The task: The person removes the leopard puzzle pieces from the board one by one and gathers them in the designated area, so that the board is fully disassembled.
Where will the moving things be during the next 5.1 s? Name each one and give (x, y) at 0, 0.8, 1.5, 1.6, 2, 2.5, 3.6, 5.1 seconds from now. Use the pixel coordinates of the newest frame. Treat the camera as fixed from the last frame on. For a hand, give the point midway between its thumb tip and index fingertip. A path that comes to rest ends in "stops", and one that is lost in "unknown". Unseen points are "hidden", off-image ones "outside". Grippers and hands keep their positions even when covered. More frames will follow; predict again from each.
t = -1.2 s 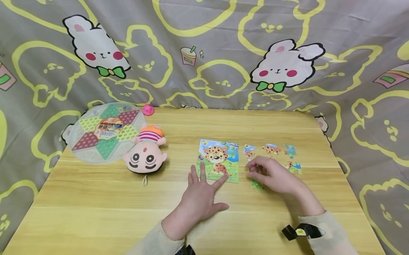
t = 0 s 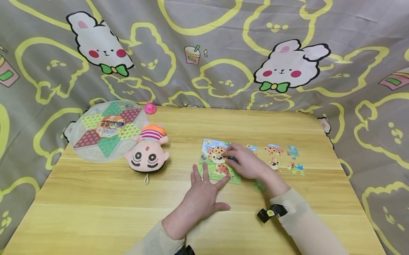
leopard body puzzle piece: (221, 171) (222, 171) (221, 170) (220, 170) (220, 170) (222, 170) (227, 166) (281, 179)
right hand: (224, 160) (224, 164) (220, 168) (219, 168) (218, 170) (219, 171) (230, 163) (285, 178)

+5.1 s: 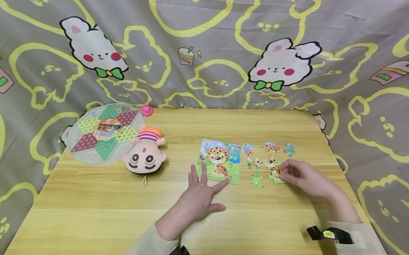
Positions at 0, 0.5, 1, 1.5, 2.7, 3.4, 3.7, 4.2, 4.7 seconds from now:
green corner puzzle piece with leopard tail: (233, 175) (233, 175) (233, 175) (231, 171) (231, 170) (243, 163) (264, 164) (293, 171) (300, 179)
right hand: (281, 175) (265, 169) (236, 169) (228, 169) (229, 171) (243, 163) (266, 162) (295, 170) (302, 178)

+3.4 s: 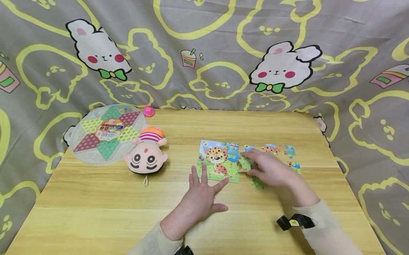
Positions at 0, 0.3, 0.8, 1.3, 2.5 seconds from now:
green corner puzzle piece with leopard tail: (244, 164) (265, 165) (294, 172) (300, 180) (294, 180)
right hand: (244, 164) (267, 164) (296, 172) (303, 180) (282, 181)

